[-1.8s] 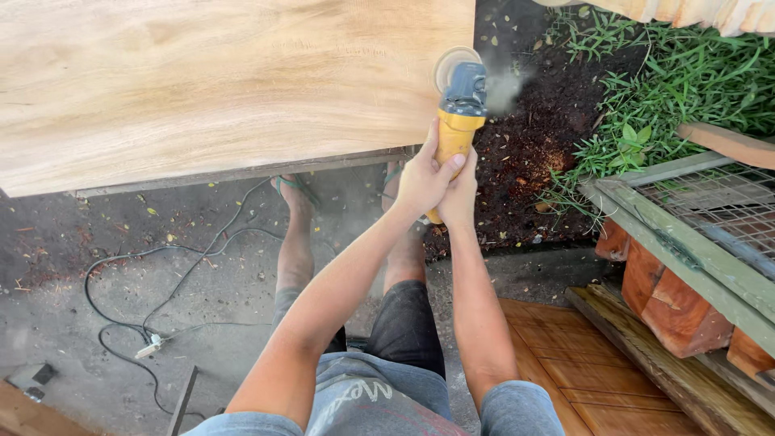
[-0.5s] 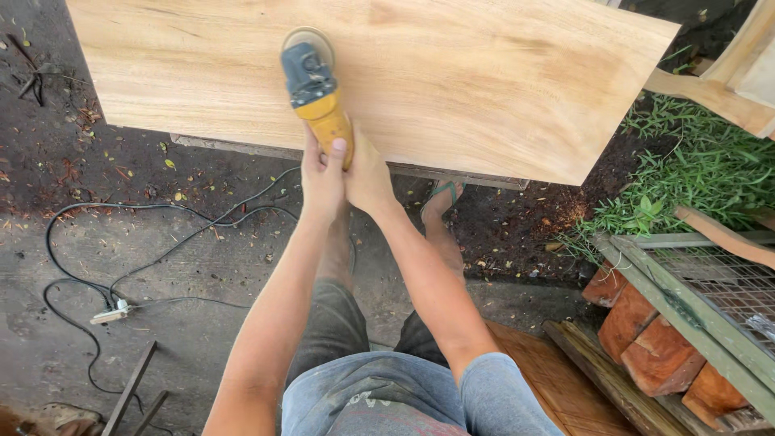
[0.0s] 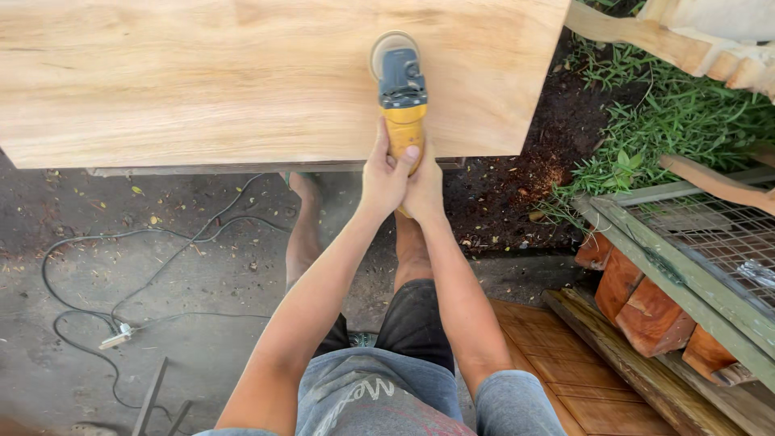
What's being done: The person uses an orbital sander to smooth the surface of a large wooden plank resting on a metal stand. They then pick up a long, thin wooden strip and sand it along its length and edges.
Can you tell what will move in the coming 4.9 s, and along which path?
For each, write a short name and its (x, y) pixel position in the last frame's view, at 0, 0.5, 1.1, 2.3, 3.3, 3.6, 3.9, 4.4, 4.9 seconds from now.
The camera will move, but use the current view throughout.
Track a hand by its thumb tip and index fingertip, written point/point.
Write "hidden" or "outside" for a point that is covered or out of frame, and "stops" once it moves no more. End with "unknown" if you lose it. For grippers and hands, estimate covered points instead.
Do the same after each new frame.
yellow angle grinder with sanding disc: (403, 119) (458, 115) (534, 112) (364, 90) (475, 74) (436, 73) (517, 75) (500, 60) (521, 65)
left hand: (414, 151)/(379, 122) (472, 139)/(447, 115) (534, 142)/(500, 109) (375, 123)/(336, 92) (483, 106)/(446, 72) (459, 99)/(429, 73) (522, 106)/(483, 78) (508, 91)/(468, 65) (528, 99)/(489, 71)
right hand: (387, 160)/(416, 131) (449, 151)/(470, 124) (513, 142)/(538, 119) (348, 136)/(371, 103) (455, 107)/(475, 84) (439, 115)/(449, 87) (502, 108)/(522, 84) (490, 100)/(512, 72) (505, 108)/(537, 78)

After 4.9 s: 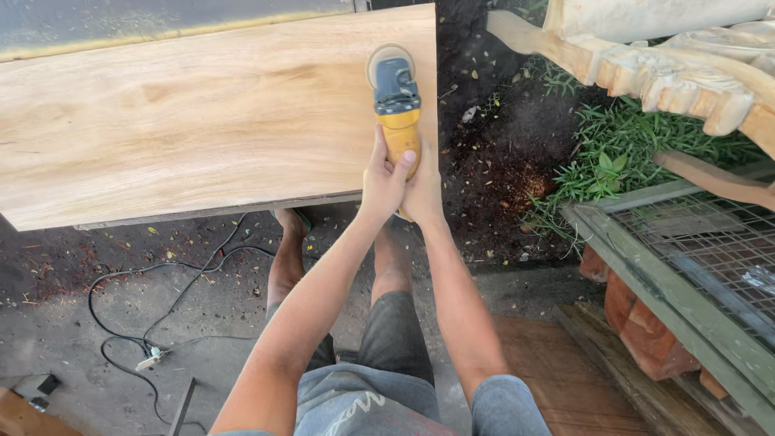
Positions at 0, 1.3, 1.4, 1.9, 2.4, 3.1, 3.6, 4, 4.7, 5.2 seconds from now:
yellow angle grinder with sanding disc: (400, 124) (85, 150) (109, 138) (117, 124) (346, 103) (369, 86) (319, 86) (63, 113) (73, 158) (239, 147)
left hand: (410, 157)/(375, 130) (82, 178)/(74, 144) (120, 176)/(105, 140) (137, 157)/(113, 130) (346, 136)/(316, 96) (380, 115)/(346, 81) (321, 127)/(292, 84) (78, 147)/(61, 122) (85, 185)/(69, 156) (260, 178)/(240, 150)
right hand: (387, 168)/(418, 134) (92, 193)/(103, 157) (97, 184)/(114, 150) (112, 173)/(139, 131) (324, 144)/(343, 117) (352, 129)/(383, 89) (303, 136)/(327, 106) (81, 166)/(91, 123) (72, 201)/(84, 160) (243, 190)/(269, 152)

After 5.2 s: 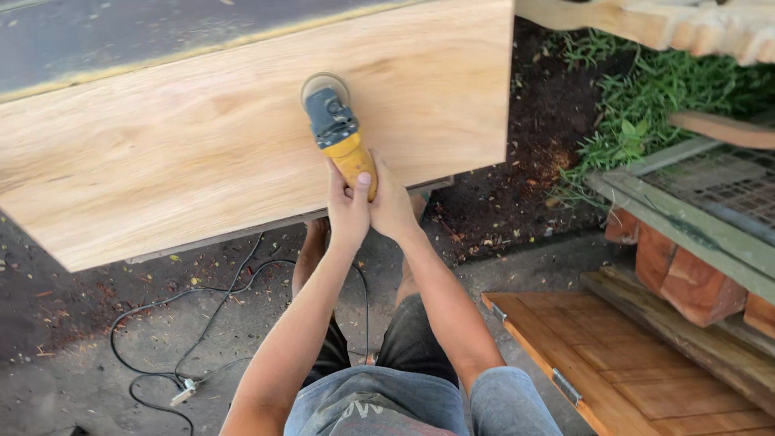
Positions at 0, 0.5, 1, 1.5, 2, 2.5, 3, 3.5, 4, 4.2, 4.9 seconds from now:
yellow angle grinder with sanding disc: (344, 149) (490, 140) (482, 156) (443, 169) (342, 200) (223, 221) (76, 251) (83, 274) (309, 213) (332, 213) (35, 300)
left hand: (371, 176)/(338, 154) (499, 163)/(462, 133) (492, 179)/(457, 153) (457, 194)/(419, 167) (351, 234)/(316, 197) (238, 251)/(205, 222) (99, 269)/(75, 257) (109, 288)/(93, 271) (317, 249)/(286, 214) (336, 247)/(305, 207) (59, 314)/(40, 300)
right hand: (351, 191)/(372, 151) (474, 172)/(500, 141) (472, 187)/(496, 155) (432, 205)/(455, 169) (333, 237)/(351, 205) (230, 259)/(238, 225) (101, 286)/(91, 252) (103, 308)/(100, 260) (304, 249)/(322, 218) (317, 248)/(335, 220) (68, 332)/(58, 291)

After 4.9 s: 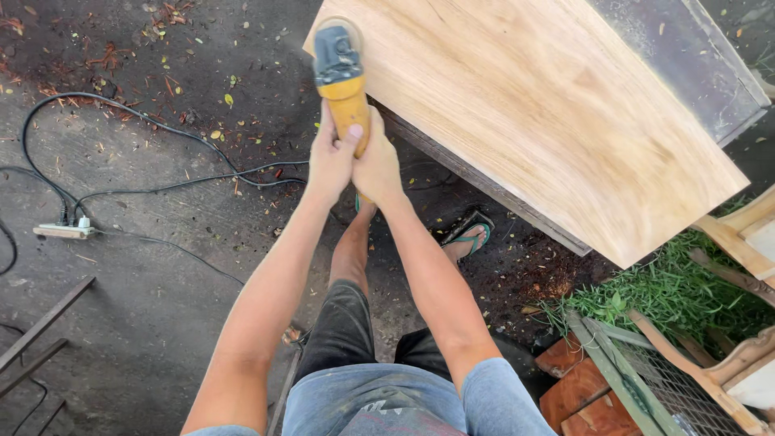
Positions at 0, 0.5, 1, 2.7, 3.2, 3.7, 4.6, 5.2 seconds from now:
yellow angle grinder with sanding disc: (344, 96) (476, 189) (603, 286) hidden hidden (644, 306) outside outside
long pale wooden plank: (515, 104) (515, 104) (515, 104) (515, 104) (515, 104) (515, 104) (538, 157) (661, 177)
left hand: (358, 129)/(330, 95) (474, 218)/(457, 178) (602, 311)/(599, 272) (330, 316)/(304, 313) (308, 231)/(276, 218) (312, 178)/(307, 171) (349, 129)/(334, 132) (498, 83)/(465, 57)
right hand: (337, 146)/(366, 107) (454, 221)/(489, 197) (572, 296)/(591, 290) unknown

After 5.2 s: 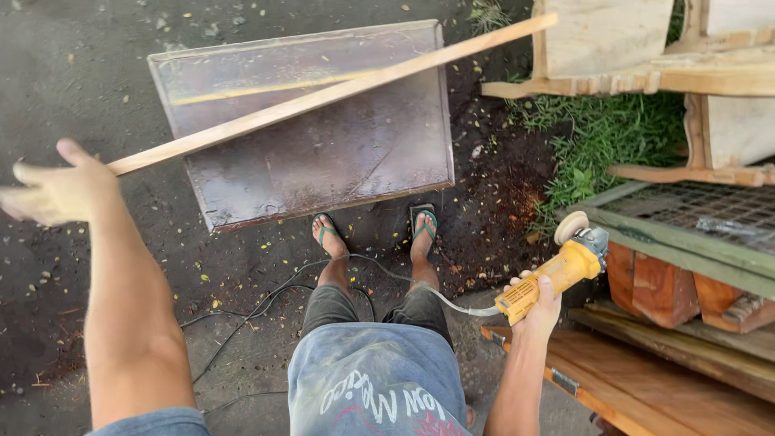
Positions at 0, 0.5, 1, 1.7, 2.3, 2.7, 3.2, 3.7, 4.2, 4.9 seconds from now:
yellow angle grinder with sanding disc: (562, 270) (565, 264) (427, 115) (410, 96) (415, 85) (405, 88) (404, 100) (448, 98) (438, 174) (410, 177)
long pale wooden plank: (327, 97) (329, 132) (299, 159) (293, 157) (270, 158) (263, 162) (263, 162) (276, 151) (281, 134) (304, 128)
left hand: (88, 144)/(56, 149) (333, 141)/(333, 132) (331, 165)/(337, 154) (385, 195)/(383, 174) (360, 160)/(342, 131) (374, 187)/(369, 160) (386, 189)/(390, 167) (319, 152)/(323, 131) (326, 146)/(328, 142) (323, 145)/(325, 141)
right hand: (545, 279)/(545, 269) (535, 276)/(546, 264) (405, 159)/(430, 130) (391, 141)/(412, 108) (391, 132)/(415, 99) (380, 127)/(401, 96) (381, 134)/(397, 110) (417, 139)/(436, 114) (421, 213)/(440, 190) (401, 212)/(420, 179)

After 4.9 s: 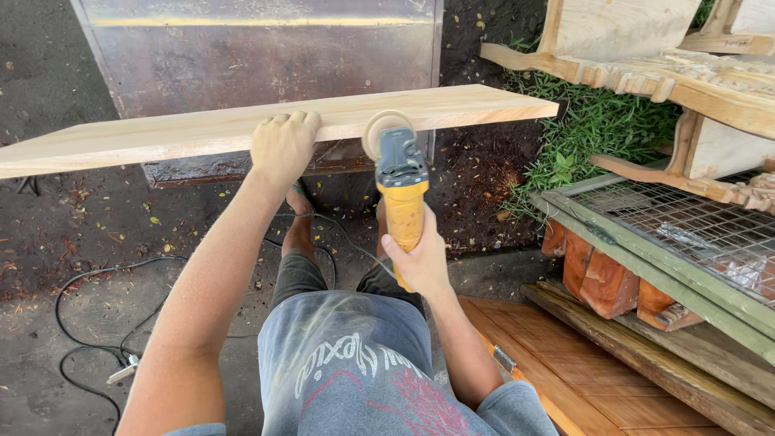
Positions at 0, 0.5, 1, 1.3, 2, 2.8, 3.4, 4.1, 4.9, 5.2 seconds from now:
yellow angle grinder with sanding disc: (402, 195) (443, 189) (423, 186) (498, 186) (519, 178) (528, 176) (511, 173) (525, 168) (83, 252) (9, 248)
long pale wooden plank: (279, 127) (303, 117) (326, 115) (343, 117) (350, 121) (352, 118) (348, 121) (323, 131) (5, 229) outside
left hand: (305, 133)/(308, 126) (313, 139)/(310, 122) (309, 135)/(316, 122) (315, 137)/(320, 120) (317, 140)/(318, 125) (313, 142)/(314, 125) (309, 146)/(310, 129) (254, 134)/(253, 126) outside outside
right hand: (387, 237)/(414, 197) (420, 225)/(449, 193) (413, 227)/(442, 190) (474, 217)/(500, 192) (498, 206)/(522, 183) (512, 206)/(535, 185) (502, 208)/(527, 182) (491, 209)/(516, 176) (88, 310)/(105, 264) (19, 304)/(37, 251)

